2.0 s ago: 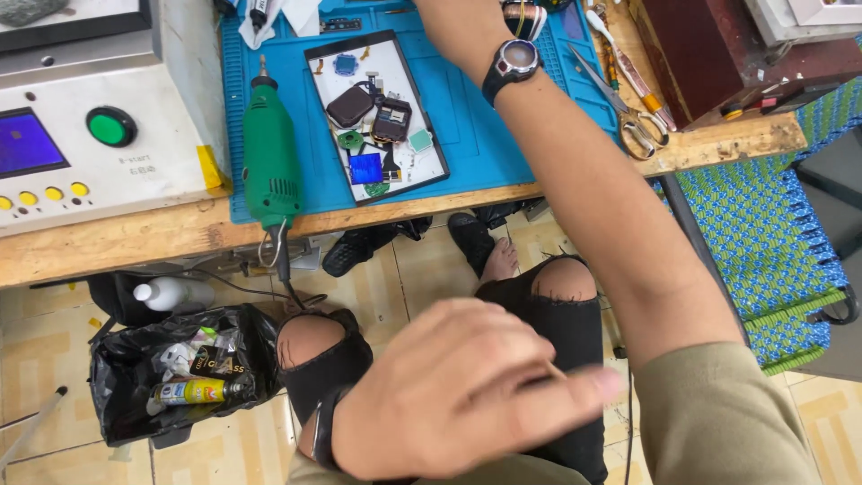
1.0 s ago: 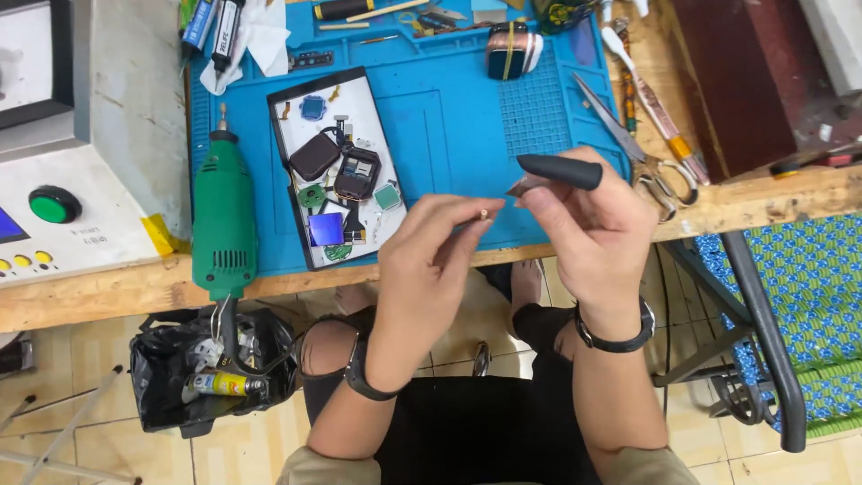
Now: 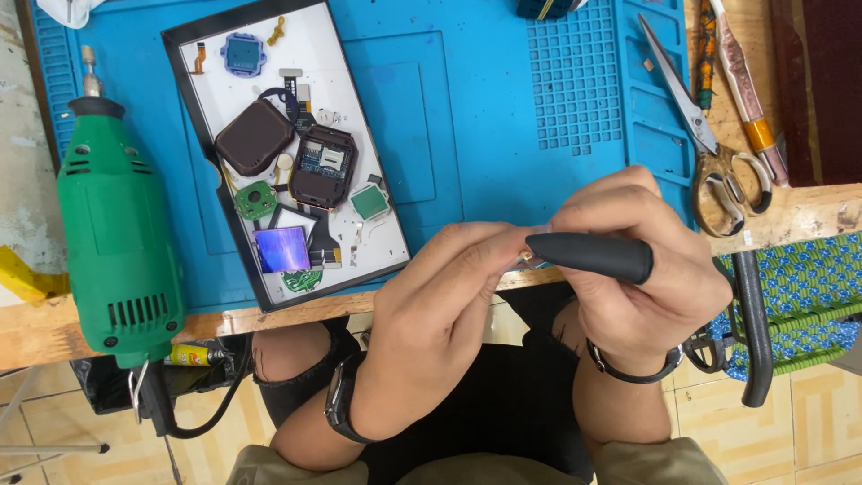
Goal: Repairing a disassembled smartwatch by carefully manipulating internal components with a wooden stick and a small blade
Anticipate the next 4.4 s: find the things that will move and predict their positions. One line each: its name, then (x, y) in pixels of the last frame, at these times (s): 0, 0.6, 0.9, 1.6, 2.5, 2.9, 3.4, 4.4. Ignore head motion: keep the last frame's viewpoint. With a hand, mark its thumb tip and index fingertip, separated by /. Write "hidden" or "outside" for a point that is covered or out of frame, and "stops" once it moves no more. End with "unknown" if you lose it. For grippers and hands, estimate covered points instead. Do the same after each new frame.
right hand: (550, 243)/(549, 238) (552, 251)/(546, 237) (553, 250)/(548, 239) (548, 242)/(549, 247) (558, 246)/(555, 234) (559, 246)/(550, 238) (558, 240)/(550, 233) (580, 247)/(574, 245)

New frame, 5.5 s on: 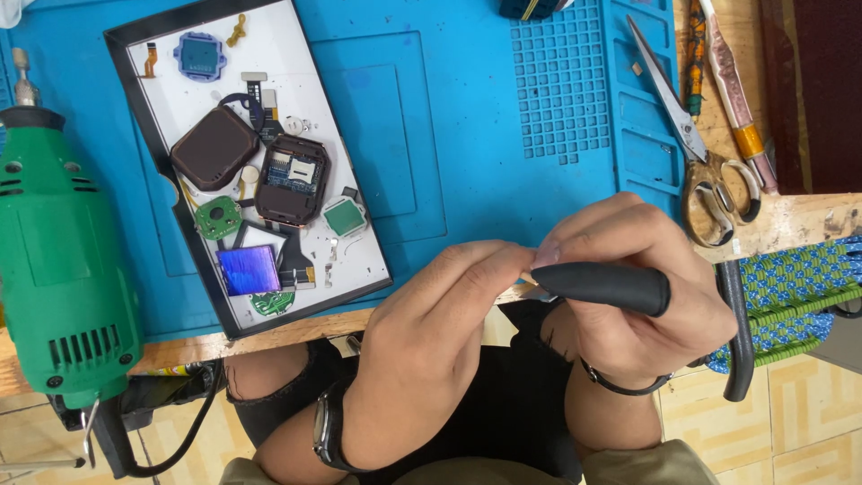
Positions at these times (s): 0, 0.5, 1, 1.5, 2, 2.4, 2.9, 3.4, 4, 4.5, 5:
small razor blade: (539, 294) (540, 293) (542, 293) (537, 291) (528, 287) (524, 284) (529, 283) hidden hidden hidden hidden

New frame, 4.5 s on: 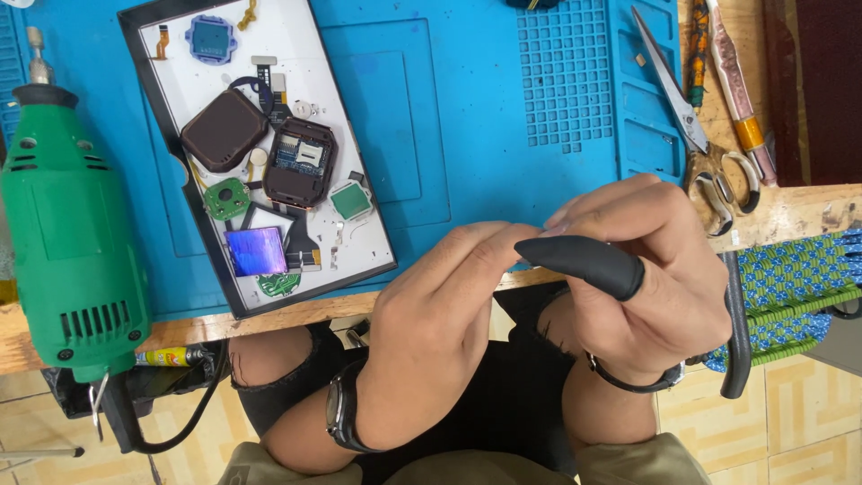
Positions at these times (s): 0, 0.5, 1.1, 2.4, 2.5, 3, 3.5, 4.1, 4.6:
left hand: (484, 263)/(536, 233) (485, 262)/(538, 237) (484, 264)/(534, 236) (486, 263)/(531, 239) (481, 264)/(529, 238) (480, 264)/(528, 236) (480, 265)/(528, 235) (489, 262)/(526, 235) (512, 260)/(478, 215)
right hand: (563, 249)/(549, 242) (571, 261)/(551, 245) (567, 259)/(550, 241) (565, 259)/(546, 240) (562, 255)/(543, 240) (560, 250)/(541, 239) (558, 249)/(539, 239) (556, 240)/(541, 232) (573, 230)/(552, 226)

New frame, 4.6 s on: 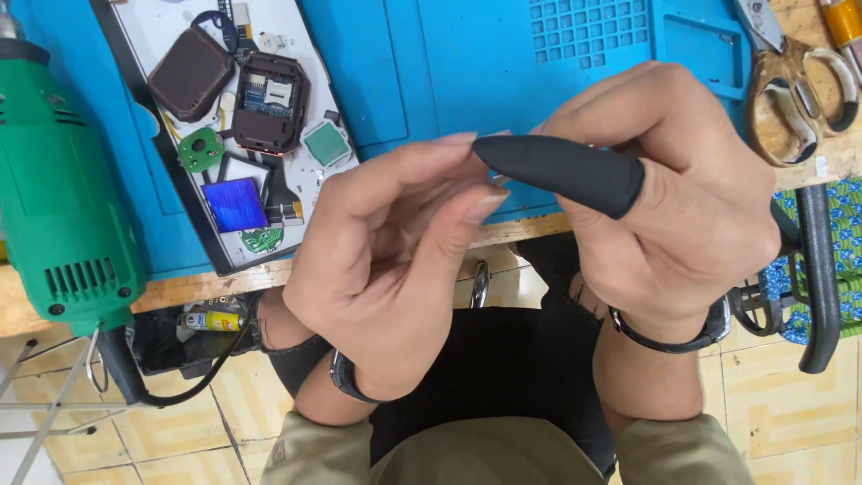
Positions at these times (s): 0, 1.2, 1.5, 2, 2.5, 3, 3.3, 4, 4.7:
thin wooden stick: hidden hidden hidden hidden hidden hidden hidden (504, 203) (442, 214)
small razor blade: hidden hidden hidden hidden hidden hidden hidden (492, 172) (448, 175)
left hand: (486, 197)/(439, 142) (485, 179)/(471, 170) (481, 179)/(468, 172) (476, 176)/(471, 170) (475, 174)/(472, 169) (478, 173)/(477, 171) (473, 174)/(477, 170) (471, 198)/(460, 168) (343, 269)/(275, 255)
right hand: (559, 152)/(532, 150) (553, 162)/(509, 142) (550, 150)/(509, 142) (542, 147)/(507, 138) (545, 144)/(509, 137) (543, 146)/(506, 139) (542, 145)/(507, 137) (534, 157)/(534, 140) (488, 163)/(488, 148)

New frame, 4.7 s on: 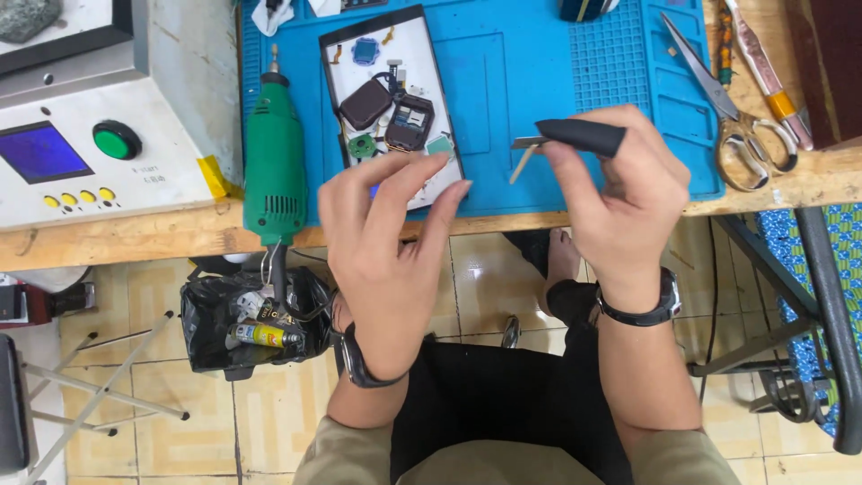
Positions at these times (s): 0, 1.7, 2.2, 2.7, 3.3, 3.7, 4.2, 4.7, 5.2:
thin wooden stick: (521, 164) (627, 132) (607, 152) (568, 152) (550, 162) stops
small razor blade: (528, 141) (663, 91) (631, 111) (583, 118) (551, 139) (545, 154) (550, 156) stops
black and white tray of watch parts: (392, 115) (392, 115) (416, 117) (435, 119) (435, 98) stops
rubber-banded smartwatch bundle: (587, 8) (587, 8) (542, 22) (503, 33) (510, 30) stops
left hand: (468, 179)/(446, 155) (543, 119)/(540, 99) unknown
right hand: (551, 136)/(552, 127) (684, 96)/(695, 79) (652, 114)/(657, 96) (608, 118)/(610, 107) (573, 132)/(579, 122) (563, 143)/(580, 147) stops

